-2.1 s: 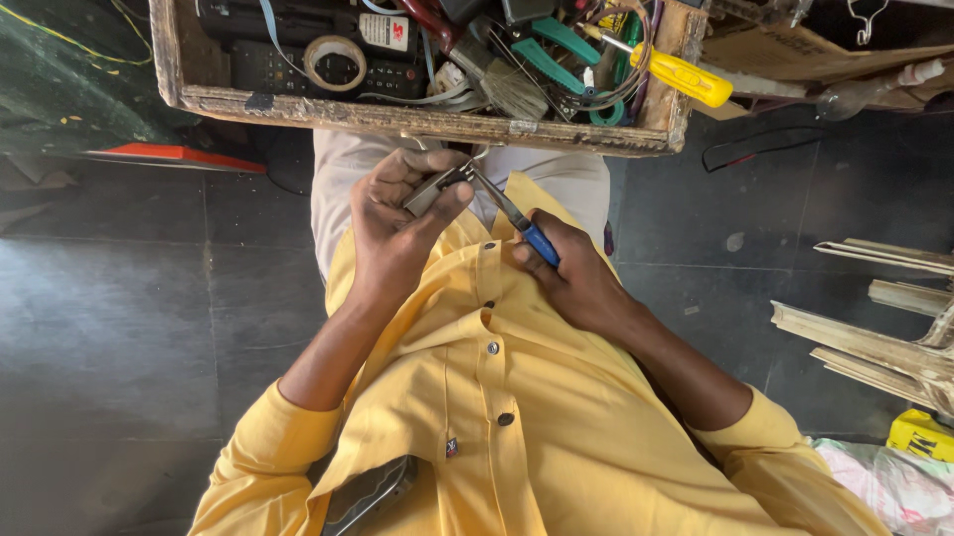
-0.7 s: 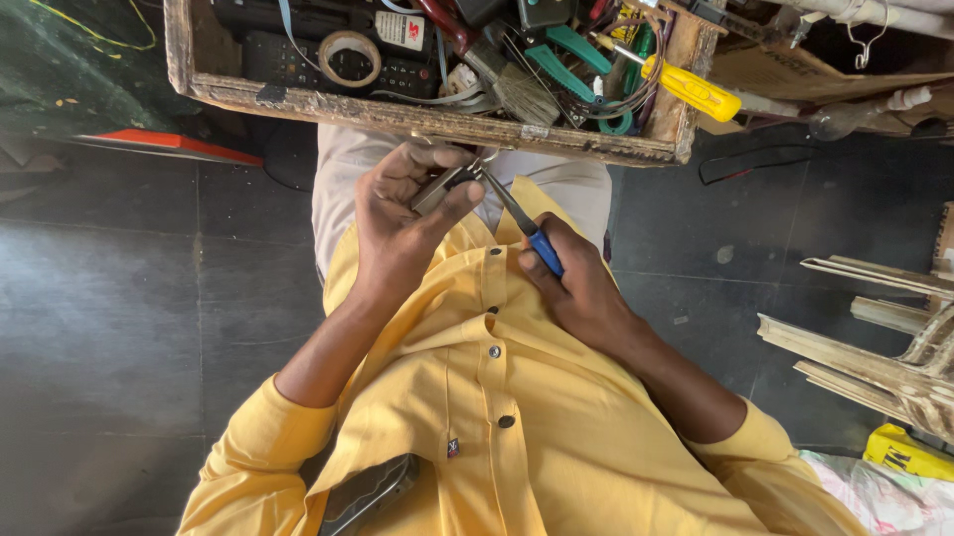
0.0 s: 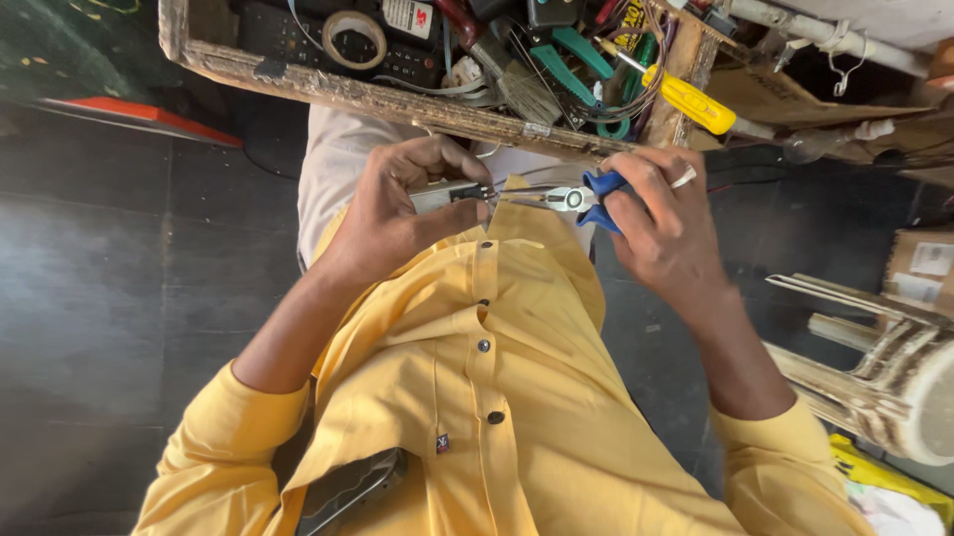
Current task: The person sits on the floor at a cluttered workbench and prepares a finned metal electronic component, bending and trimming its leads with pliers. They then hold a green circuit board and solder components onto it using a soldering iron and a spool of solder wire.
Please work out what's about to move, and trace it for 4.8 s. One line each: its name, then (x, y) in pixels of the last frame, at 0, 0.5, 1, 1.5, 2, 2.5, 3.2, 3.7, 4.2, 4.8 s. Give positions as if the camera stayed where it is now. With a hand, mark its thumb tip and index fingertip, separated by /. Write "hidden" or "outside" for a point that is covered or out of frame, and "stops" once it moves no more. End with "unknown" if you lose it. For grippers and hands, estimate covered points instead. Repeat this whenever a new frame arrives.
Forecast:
blue-handled needle-nose pliers: (578, 198) (567, 204) (573, 212) (585, 208) (587, 199) (589, 200) (586, 200) (584, 202) (582, 186) (569, 221)
left hand: (483, 213)/(481, 182) (478, 225)/(480, 201) (497, 225)/(494, 201) (497, 212)/(493, 184) (484, 205)/(493, 177) (494, 228)/(497, 190) (495, 219)/(496, 185) (496, 209)/(496, 186) (496, 212)/(487, 171) (471, 199)/(485, 168)
right hand: (612, 216)/(613, 200) (599, 204)/(603, 199) (591, 224)/(597, 207) (569, 227)/(588, 197) (594, 224)/(605, 211) (621, 199)/(628, 199) (620, 209)/(629, 210) (612, 214)/(626, 213) (610, 208)/(618, 193) (554, 241)/(552, 234)

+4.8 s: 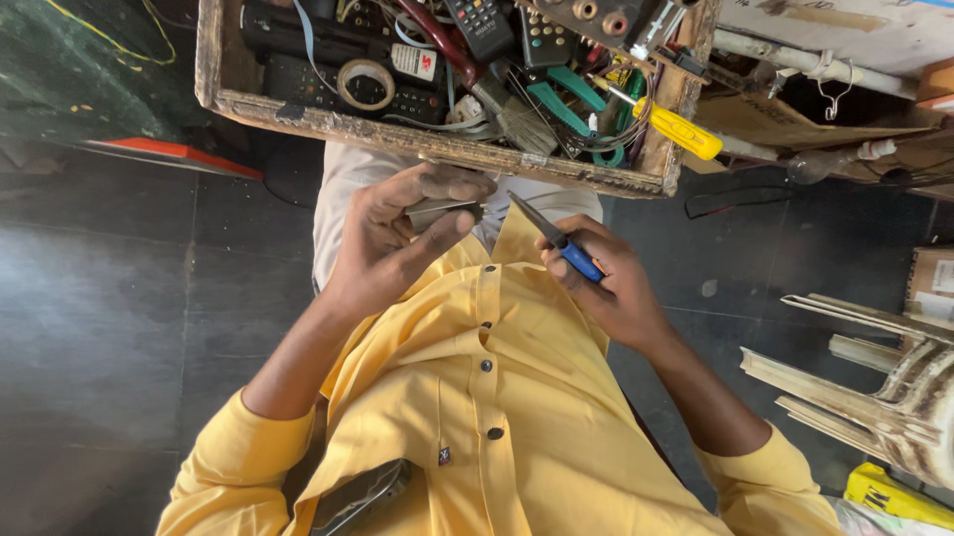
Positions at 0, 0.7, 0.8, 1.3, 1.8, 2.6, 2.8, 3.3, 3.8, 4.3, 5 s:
finned metal heatsink component: (440, 214) (428, 212) (434, 210) (442, 201) (436, 214) (451, 240) (454, 241) (455, 242) (462, 241) (447, 211) (455, 217)
blue-handled needle-nose pliers: (562, 244) (560, 243) (546, 251) (545, 245) (570, 233) (569, 236) (570, 238) (565, 242) (573, 245) (572, 230) (541, 241)
left hand: (466, 225)/(478, 197) (464, 203)/(454, 175) (461, 203)/(459, 177) (453, 211)/(451, 188) (474, 231)/(465, 192) (496, 255)/(480, 227) (498, 256)/(482, 230) (501, 259)/(485, 231) (505, 255)/(488, 226) (490, 219)/(474, 172) (496, 221)/(484, 178)
right hand: (548, 263)/(547, 256) (548, 265)/(547, 273) (538, 273)/(537, 279) (530, 263)/(546, 255) (575, 240)/(585, 232) (579, 230)/(594, 234) (582, 234)/(595, 235) (575, 249)/(580, 239) (586, 255)/(598, 242) (559, 248)/(579, 231) (526, 263)/(534, 252)

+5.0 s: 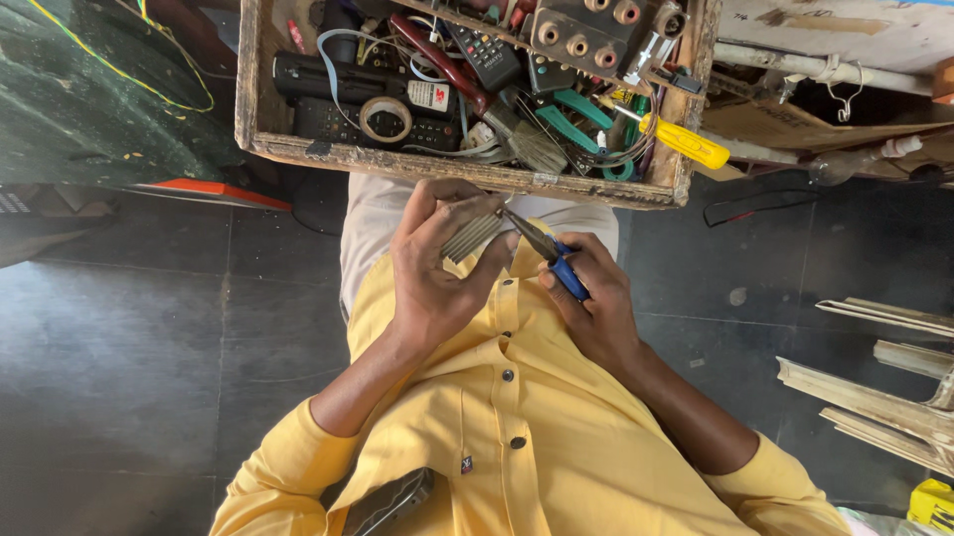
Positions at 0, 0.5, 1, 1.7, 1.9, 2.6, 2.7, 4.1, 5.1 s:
finned metal heatsink component: (471, 235) (472, 231) (472, 234) (477, 238) (476, 233) (462, 216) (456, 216) outside outside
blue-handled needle-nose pliers: (555, 255) (554, 254) (555, 257) (559, 272) (557, 271) (582, 236) (573, 240) (564, 164) (564, 164)
left hand: (509, 237)/(495, 198) (501, 231)/(486, 192) (503, 236)/(481, 198) (507, 238)/(483, 211) (509, 233)/(485, 207) (483, 216)/(475, 186) (478, 213)/(471, 183) (791, 209)/(829, 103) outside
right hand: (541, 276)/(548, 266) (543, 271)/(550, 263) (542, 275)/(558, 267) (547, 288)/(557, 286) (544, 283)/(562, 284) (575, 261)/(578, 254) (565, 265)/(567, 260) outside outside

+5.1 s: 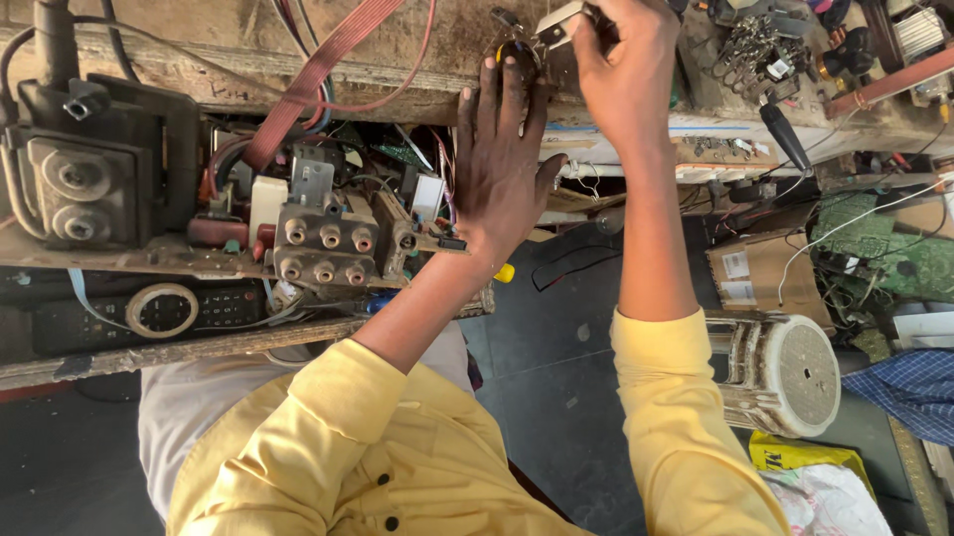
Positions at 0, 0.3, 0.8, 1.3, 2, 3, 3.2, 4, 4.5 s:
finned metal heatsink component: (560, 24) (546, 16) (534, 16) (530, 7) (491, 156) (553, 227) (554, 140) (420, 185) (214, 232)
large green circuit board with components: (224, 208) (224, 208) (224, 208) (224, 208) (224, 208) (303, 242) (281, 162) (202, 188) (202, 188)
left hand: (563, 156)/(540, 74) (558, 157)/(536, 72) (555, 157)/(532, 70) (556, 156)/(532, 63) (509, 406)/(493, 379) outside/(71, 273) (19, 213)/(70, 156) (295, 507)/(290, 502) outside
right hand: (575, 14)/(589, 9) (552, 8)/(568, 11) outside/(557, 1) outside (537, 205)/(546, 117) (592, 238)/(579, 217) (592, 165)/(572, 156) (440, 156)/(446, 172) (196, 231)/(228, 171)

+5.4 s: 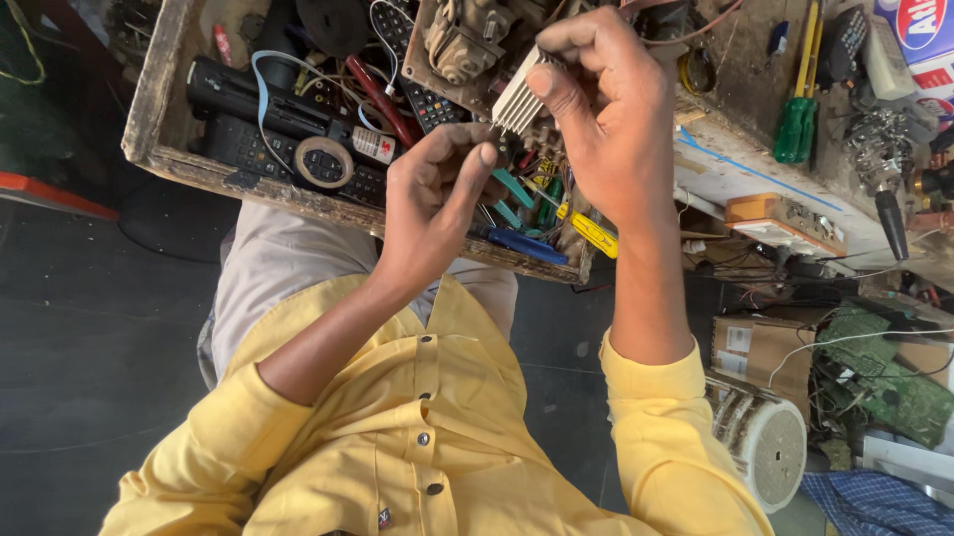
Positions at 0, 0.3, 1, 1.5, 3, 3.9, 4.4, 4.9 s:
finned metal heatsink component: (523, 92) (523, 70) (508, 73) (505, 72) (505, 74) (509, 77) (499, 83) (490, 86)
large green circuit board with components: (507, 60) (494, 49) (484, 48) (480, 45) (476, 52) stops
left hand: (488, 150)/(497, 139) (481, 122)/(490, 122) (478, 122)/(485, 133) stops
right hand: (532, 71)/(551, 61) (533, 56)/(555, 38) (516, 58)/(541, 36) (515, 52)/(540, 43) (522, 52)/(539, 53) (530, 53)/(544, 60) (514, 73)/(534, 63) (499, 71)/(524, 65)

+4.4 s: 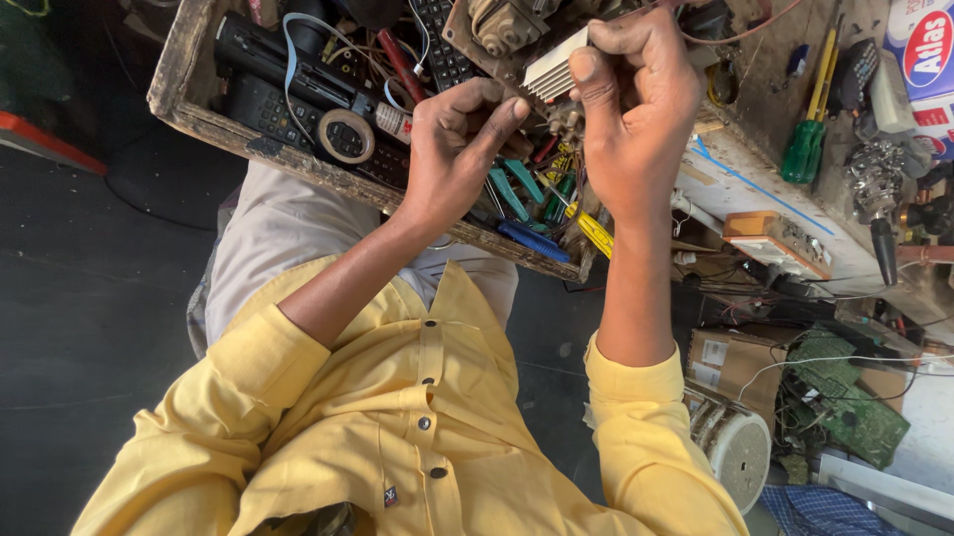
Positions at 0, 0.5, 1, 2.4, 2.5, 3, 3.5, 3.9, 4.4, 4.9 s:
finned metal heatsink component: (558, 67) (549, 69) (552, 71) hidden hidden (668, 17) outside outside hidden hidden
large green circuit board with components: (537, 39) (533, 39) (536, 41) (621, 58) (621, 58) (678, 33) (810, 20) (670, 36) outside outside
left hand: (524, 99)/(526, 110) (523, 99)/(523, 113) (524, 105)/(518, 122) (521, 90)/(614, 71) (531, 84)/(625, 67) (601, 30)/outside unknown
right hand: (577, 58)/(595, 50) (562, 54)/(585, 52) (564, 56)/(590, 50) (618, 174)/(704, 114) (619, 163)/(693, 111) (712, 136)/(773, 93) (819, 134)/(863, 113) (729, 148)/(747, 116) (701, 104)/(701, 92) (699, 100)/(699, 89)

